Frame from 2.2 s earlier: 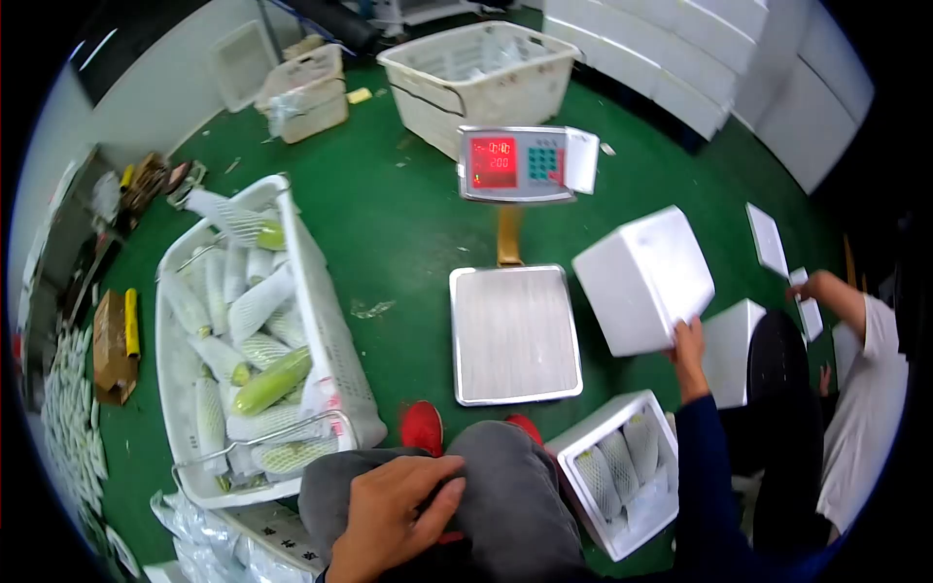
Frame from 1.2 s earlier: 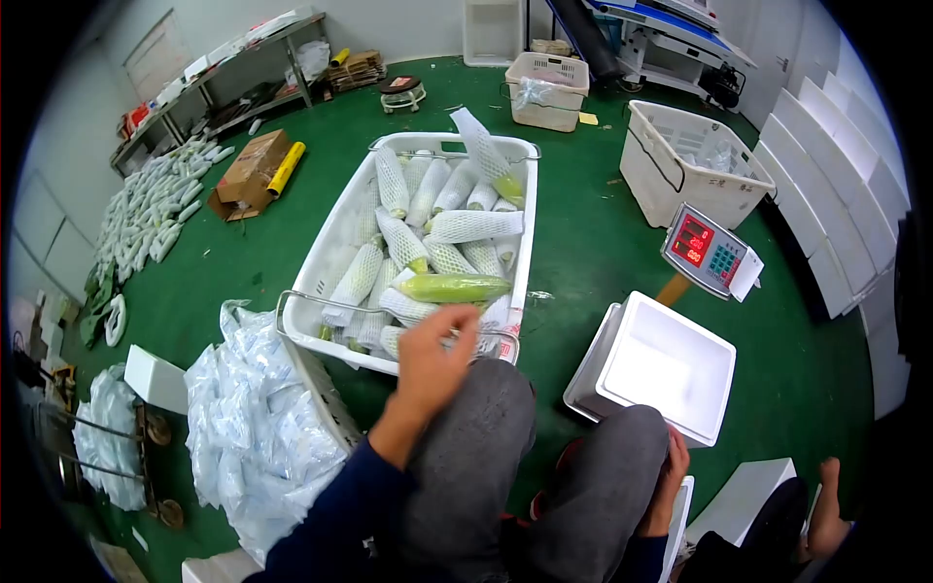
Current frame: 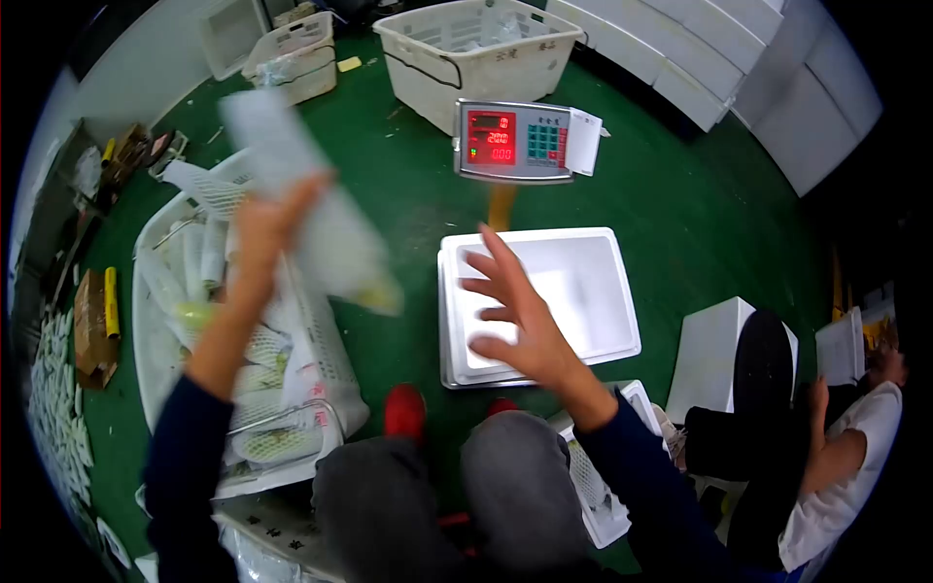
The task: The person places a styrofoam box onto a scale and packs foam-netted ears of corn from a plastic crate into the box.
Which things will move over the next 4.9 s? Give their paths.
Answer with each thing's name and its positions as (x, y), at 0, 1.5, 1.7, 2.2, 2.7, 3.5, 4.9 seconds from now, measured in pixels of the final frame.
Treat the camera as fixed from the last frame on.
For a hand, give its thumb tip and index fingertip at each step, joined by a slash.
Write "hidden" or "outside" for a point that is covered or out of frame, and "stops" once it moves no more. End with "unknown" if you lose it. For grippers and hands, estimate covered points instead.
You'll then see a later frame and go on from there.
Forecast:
white styrofoam box: (542, 302) (532, 323) (519, 331) stops
foam-netted ear of corn: (311, 204) (492, 292) (492, 324) (478, 364) (489, 374) stops
foam-netted ear of corn: (208, 189) (363, 234) (432, 282) (439, 307) (560, 241) (484, 327) (473, 305)
foam-netted ear of corn: hidden hidden hidden hidden hidden (217, 238) (511, 300)
left hand: (312, 186)/(312, 197) (356, 229)/(363, 231) (439, 287)/(440, 278) (450, 316)/(434, 299) (550, 288)/(540, 249) (254, 230)/(232, 217) (181, 293)/(194, 292)
right hand: (474, 335)/(486, 259) (485, 359)/(477, 357) (502, 358)/(492, 344) (459, 365)/(466, 332) (515, 318)/(511, 295) (498, 334)/(496, 306) (470, 300)/(464, 273)

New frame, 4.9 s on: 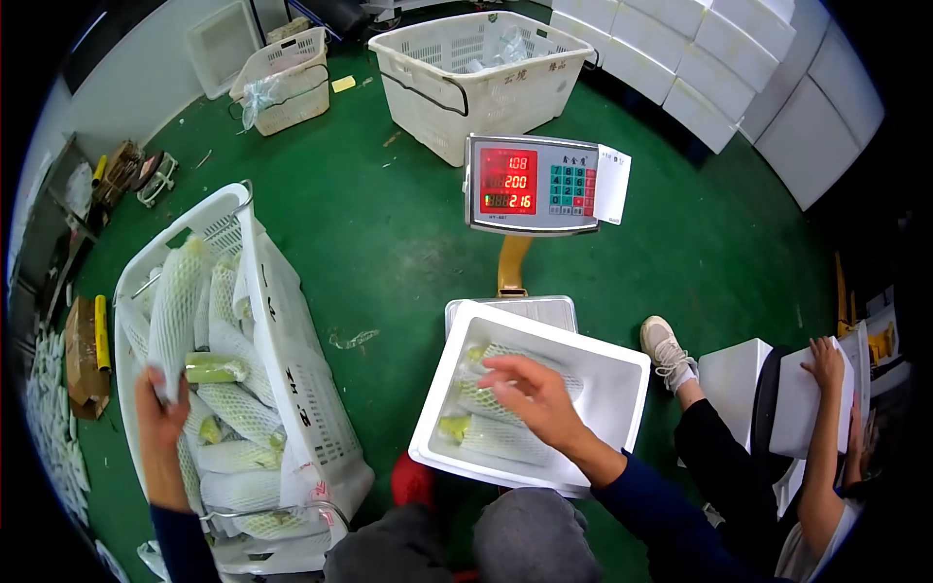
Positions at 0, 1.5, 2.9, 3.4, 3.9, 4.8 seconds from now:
foam-netted ear of corn: (175, 313) (502, 415) stops
foam-netted ear of corn: hidden (129, 312) (529, 389) stops
foam-netted ear of corn: hidden hidden (181, 387) (218, 413) outside (583, 429)
left hand: (158, 371)/(172, 367) (151, 349)/(141, 328) (195, 377)/(190, 390) (223, 516)/(234, 452) outside outside/(464, 577)
right hand: (493, 399)/(484, 363) (538, 438)/(532, 409) (483, 449)/(477, 444) (423, 477)/(396, 387) (484, 573)/(433, 542) (570, 419)/(593, 411)

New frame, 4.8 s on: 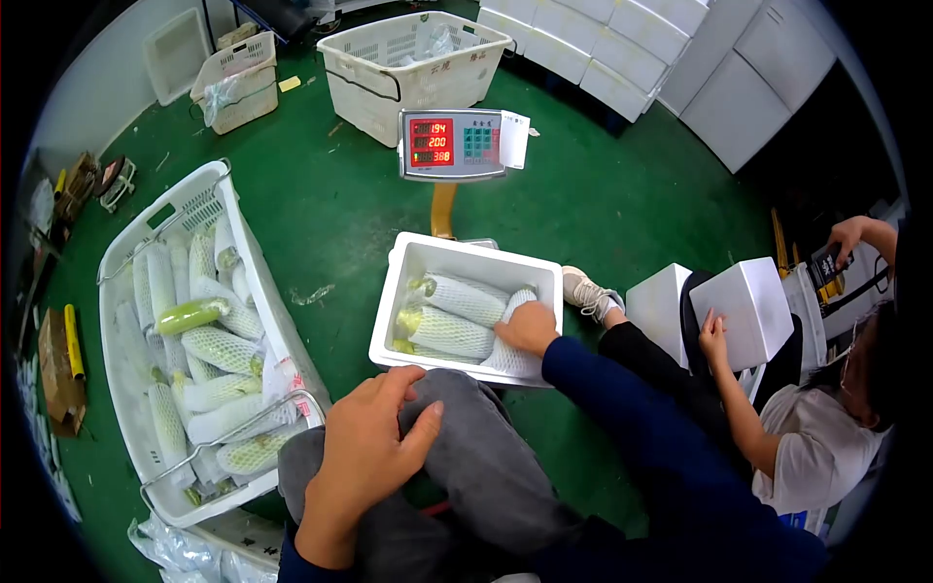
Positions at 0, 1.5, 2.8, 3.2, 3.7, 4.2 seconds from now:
foam-netted ear of corn: (515, 332) (523, 340) (461, 293) stops
foam-netted ear of corn: hidden (135, 453) (165, 428) (139, 416) (149, 401) (152, 428)
left hand: (433, 408)/(417, 375) (414, 412)/(396, 390) (175, 416)/(152, 403) (126, 413)/(137, 389) (162, 422)/(137, 383) (223, 358)/(231, 334)
right hand: (501, 322)/(521, 318) (550, 331)/(572, 309) (502, 338)/(517, 297) (496, 340)/(511, 296) (502, 327)/(516, 300) (503, 329)/(520, 313)

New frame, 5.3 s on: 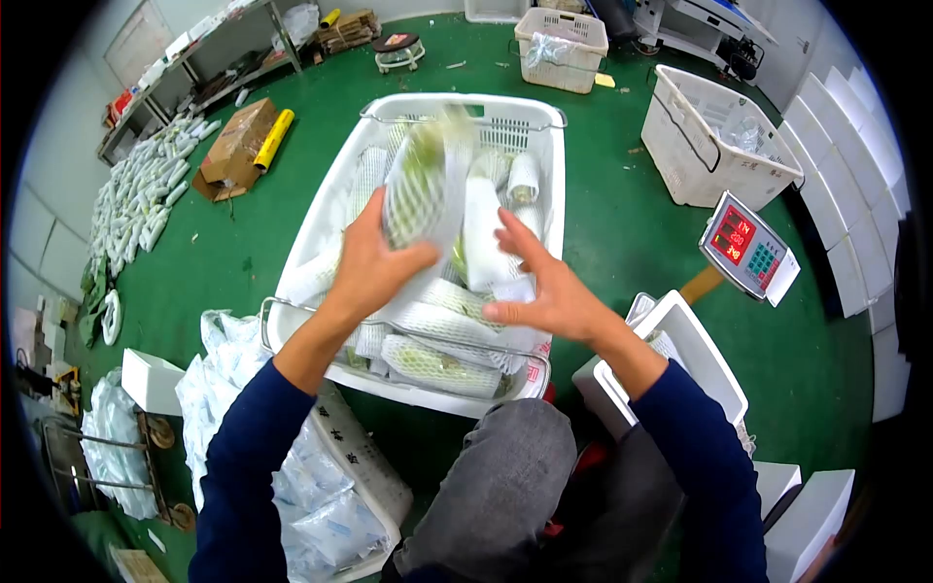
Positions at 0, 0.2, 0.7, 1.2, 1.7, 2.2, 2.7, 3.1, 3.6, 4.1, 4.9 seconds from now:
foam-netted ear of corn: (426, 189) (602, 201) (686, 245) (697, 377) (696, 395) (690, 391) (731, 395) (767, 438) (767, 437) (759, 426) (716, 361)
foam-netted ear of corn: (440, 366) (440, 366) (437, 369) (439, 368) (437, 365) (393, 317) (672, 322) (675, 372) (653, 406) (649, 396) (649, 396)
left hand: (437, 249)/(427, 206) (536, 294)/(513, 242) (413, 386)/(397, 364) (427, 388)/(416, 347) (436, 384)/(428, 360) (345, 378)/(372, 324) (696, 359)/(681, 332) (693, 377)/(698, 350) (706, 387)/(706, 363) (730, 502)/(734, 491) (719, 492)/(718, 480)
right hand: (489, 304)/(507, 210) (569, 286)/(570, 235) (686, 326)/(679, 270) (693, 420)/(712, 383) (724, 424)/(739, 410) (684, 426)/(714, 400) (710, 420)/(733, 406) (748, 439)/(760, 435) (745, 441)/(759, 436) (729, 428)/(757, 430) (698, 410)/(716, 400)

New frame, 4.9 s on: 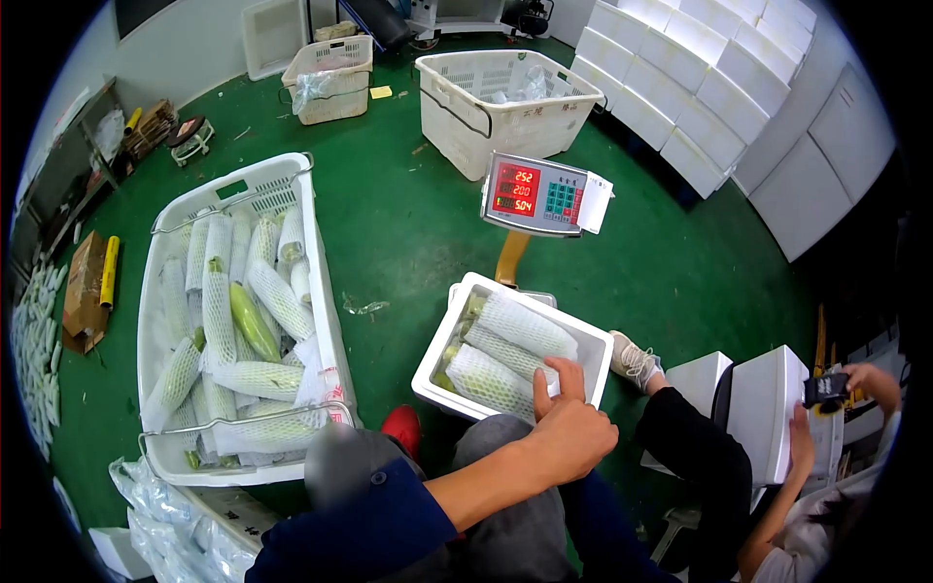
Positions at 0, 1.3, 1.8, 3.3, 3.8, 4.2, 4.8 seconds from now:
foam-netted ear of corn: (506, 351) (506, 351) (506, 351) (506, 351) (506, 351) (506, 351) (536, 299)
foam-netted ear of corn: (525, 326) (522, 328) (514, 325) (592, 354) (609, 379) (607, 382) (601, 382)
foam-netted ear of corn: (490, 382) (490, 382) (490, 382) (493, 379) (517, 337) (491, 385) hidden
left hand: (595, 451)/(586, 440) (587, 439)/(583, 429) (591, 442)/(590, 436) (447, 376)/(468, 350) (490, 327)/(507, 302) (475, 389)/(501, 365) (510, 321)/(511, 299)
right hand: (537, 377)/(550, 360) (539, 355)/(574, 334) (532, 365)/(553, 327) (619, 356)/(573, 335) (641, 386)/(605, 366) (631, 392)/(603, 365) (624, 386)/(592, 368)

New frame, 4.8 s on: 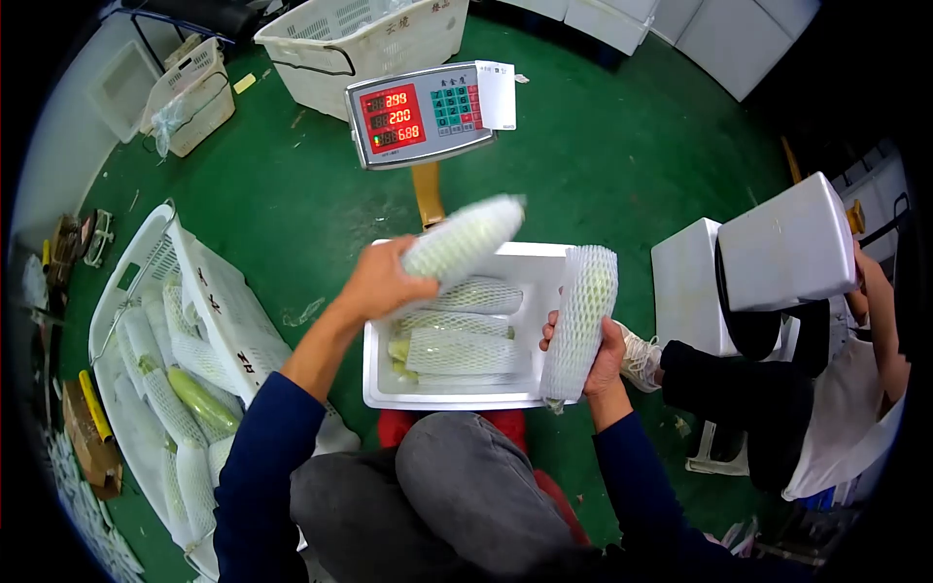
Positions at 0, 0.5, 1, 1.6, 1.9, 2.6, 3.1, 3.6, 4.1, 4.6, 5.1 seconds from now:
foam-netted ear of corn: (474, 296) (474, 296) (473, 296) (470, 295) (438, 297) (217, 476) (218, 480) (152, 420) (232, 461) stops
foam-netted ear of corn: (459, 245) (465, 329) (477, 328) (477, 328) (477, 328) hidden hidden hidden hidden hidden hidden
foam-netted ear of corn: (579, 324) (577, 326) (560, 323) (564, 326) (549, 323) (443, 308) (438, 293) (444, 302) stops
foam-netted ear of corn: (208, 366) (208, 366) (208, 366) (208, 366) (208, 366) (208, 366) (208, 366) (208, 366) (208, 366) (212, 366) (172, 397)
left hand: (432, 290)/(427, 259) (459, 322)/(446, 305) (468, 307)/(454, 279) (456, 316)/(440, 290) (407, 336)/(390, 303) (245, 510)/(226, 479) (242, 515)/(231, 480) (169, 453)/(144, 427) (187, 411)/(191, 418) (215, 387)/(207, 351) (202, 415)/(180, 379)
right hand: (610, 319)/(562, 304) (611, 322)/(561, 299) (593, 317)/(544, 304) (596, 321)/(548, 308) (568, 325)/(531, 307) (444, 334)/(455, 292) (437, 323)/(437, 280) (436, 354)/(437, 347) (336, 555)/(315, 550) (321, 494)/(325, 488) (322, 490)/(330, 486)

